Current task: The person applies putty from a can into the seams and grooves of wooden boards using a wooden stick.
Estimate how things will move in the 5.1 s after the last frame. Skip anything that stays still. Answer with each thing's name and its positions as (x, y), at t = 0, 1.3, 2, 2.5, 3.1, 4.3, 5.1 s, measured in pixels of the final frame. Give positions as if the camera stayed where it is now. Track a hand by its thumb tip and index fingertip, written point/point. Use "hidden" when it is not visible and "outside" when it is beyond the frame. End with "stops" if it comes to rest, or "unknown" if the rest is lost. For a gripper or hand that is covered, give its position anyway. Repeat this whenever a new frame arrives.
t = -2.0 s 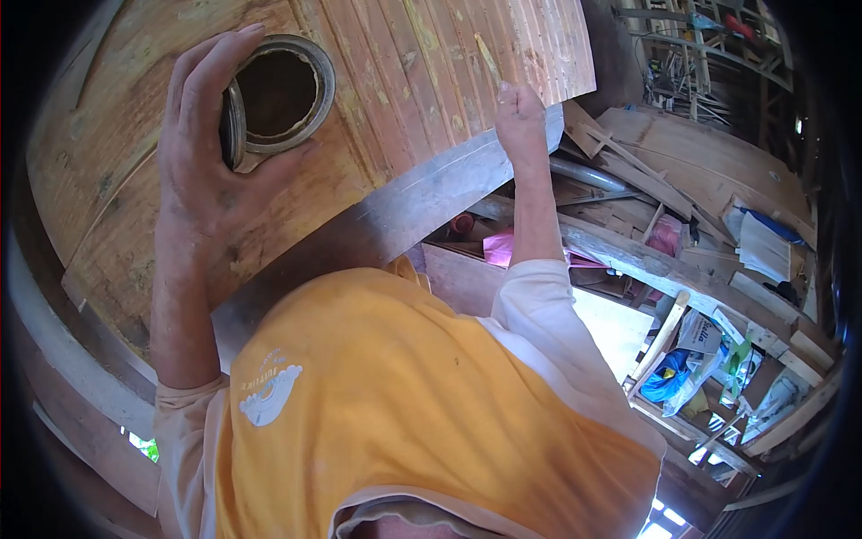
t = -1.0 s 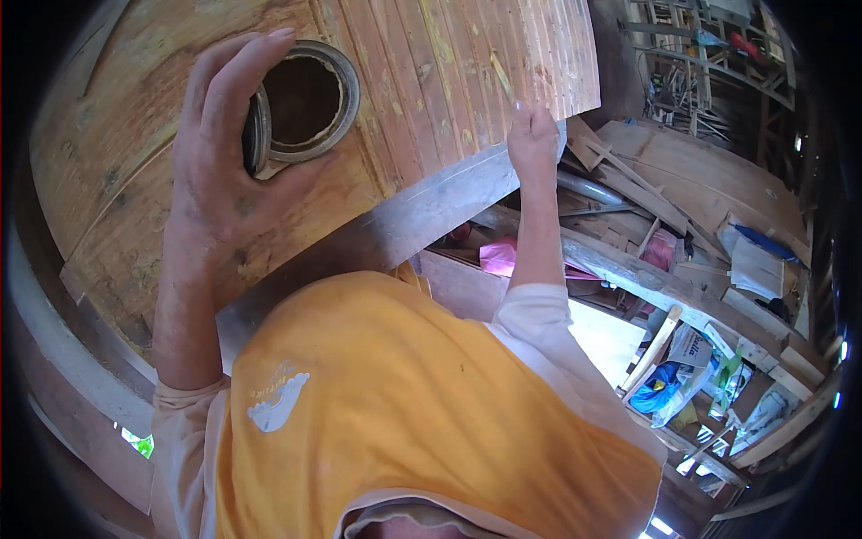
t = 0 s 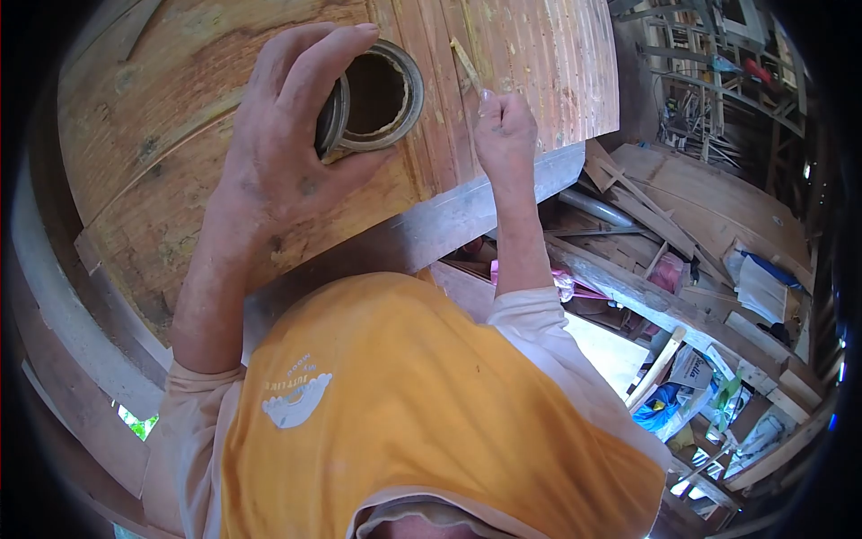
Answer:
thin wooden putty stick: (469, 69) (470, 81) (467, 72) (465, 59) (473, 99) (472, 102) (496, 117)
left hand: (361, 139)/(374, 29) (379, 159)/(379, 19) (375, 144)/(383, 34) (381, 155)/(370, 28) (378, 163)/(373, 30) (380, 143)/(383, 33) (387, 146)/(390, 31)
right hand: (483, 95)/(493, 109) (481, 108)/(488, 122) (482, 97)/(489, 112) (478, 85)/(486, 93) (485, 127)/(490, 137) (483, 130)/(491, 139) (499, 143)/(509, 149)

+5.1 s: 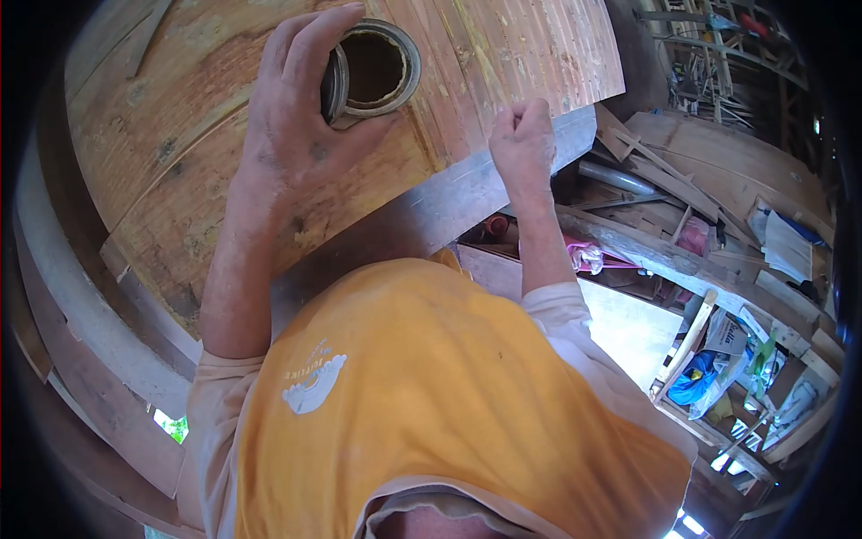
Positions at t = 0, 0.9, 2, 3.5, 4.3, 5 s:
open metal putty can: (372, 71) (369, 68) (366, 69) (445, 124) (348, 113) (314, 74)
thin wooden putty stick: (497, 85) (472, 83) (483, 104) hidden (485, 148) (483, 90)
left hand: (391, 110)/(375, 6) (384, 108)/(365, 4) (373, 109)/(353, 5) (454, 146)/(502, 106) (344, 107)/(334, 4) (340, 80)/outside
right hand: (504, 110)/(515, 114) (479, 111)/(491, 121) (498, 126)/(511, 141) (472, 139)/(480, 130) (507, 181)/(509, 197) (495, 124)/(507, 129)

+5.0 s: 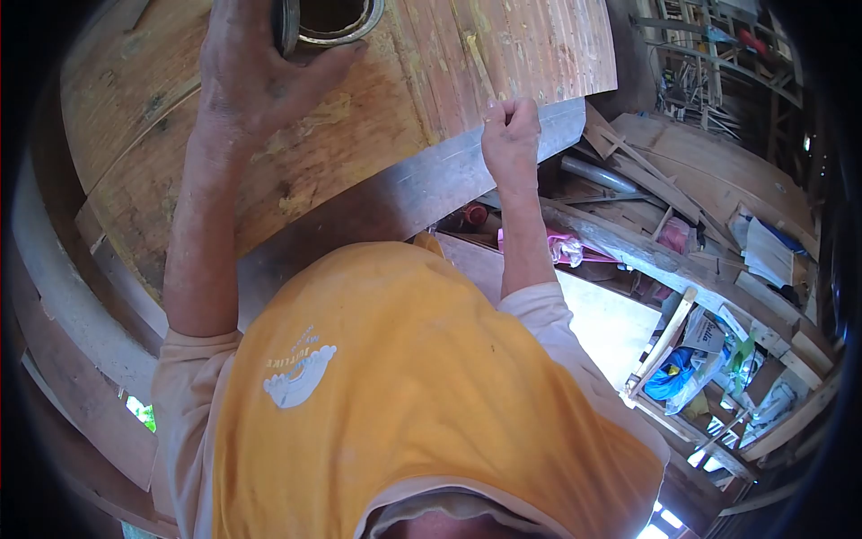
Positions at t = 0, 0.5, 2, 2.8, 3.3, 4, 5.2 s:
open metal putty can: (330, 19) (326, 21) (314, 33) (311, 32) (307, 41) (307, 34) (295, 44)
thin wooden putty stick: (482, 69) (476, 68) (460, 94) (481, 61) (449, 97) (446, 110) (440, 83)
left hand: (353, 31)/outside (349, 32)/outside (336, 30)/outside (335, 32)/outside (334, 29)/outside (325, 28)/outside (329, 34)/outside
right hand: (492, 103)/(503, 109) (483, 98)/(495, 107) (468, 126)/(477, 132) (488, 93)/(499, 101) (459, 129)/(459, 144) (460, 142)/(466, 158) (454, 114)/(461, 128)

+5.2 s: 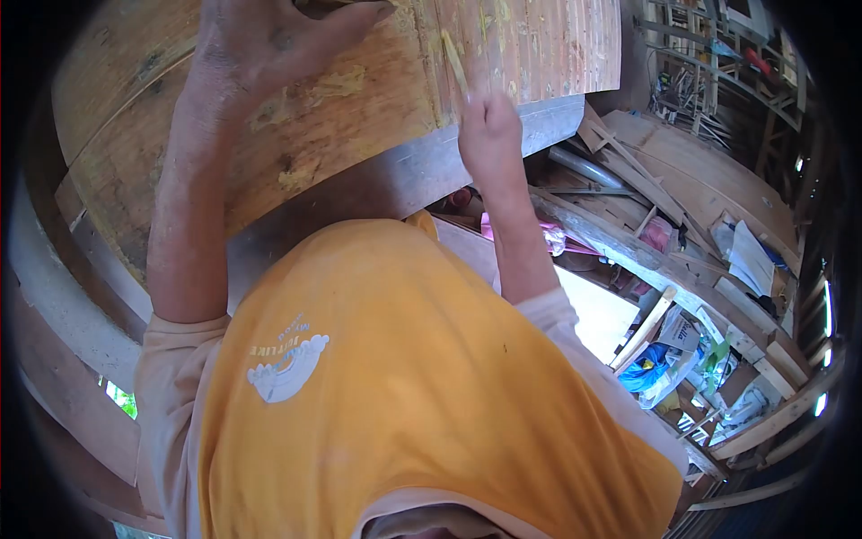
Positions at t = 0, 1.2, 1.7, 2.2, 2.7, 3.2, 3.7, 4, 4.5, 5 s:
open metal putty can: (330, 4) hidden hidden hidden hidden hidden outside outside outside outside
thin wooden putty stick: (457, 66) (477, 52) (459, 116) (461, 123) (458, 125) (462, 150) (458, 90) (462, 110) (460, 38) (553, 134)
left hand: outside outside (375, 10)/outside (361, 3)/outside (410, 12)/outside (403, 1)/outside (437, 11)/outside (404, 27)/outside (351, 7)/outside outside
right hand: (468, 99)/(472, 113) (488, 90)/(489, 111) (465, 150)/(469, 167) (471, 156)/(463, 169) (468, 150)/(459, 171) (470, 171)/(464, 191) (471, 118)/(475, 129) (476, 139)/(479, 143) (475, 68)/(482, 73) (552, 160)/(548, 166)

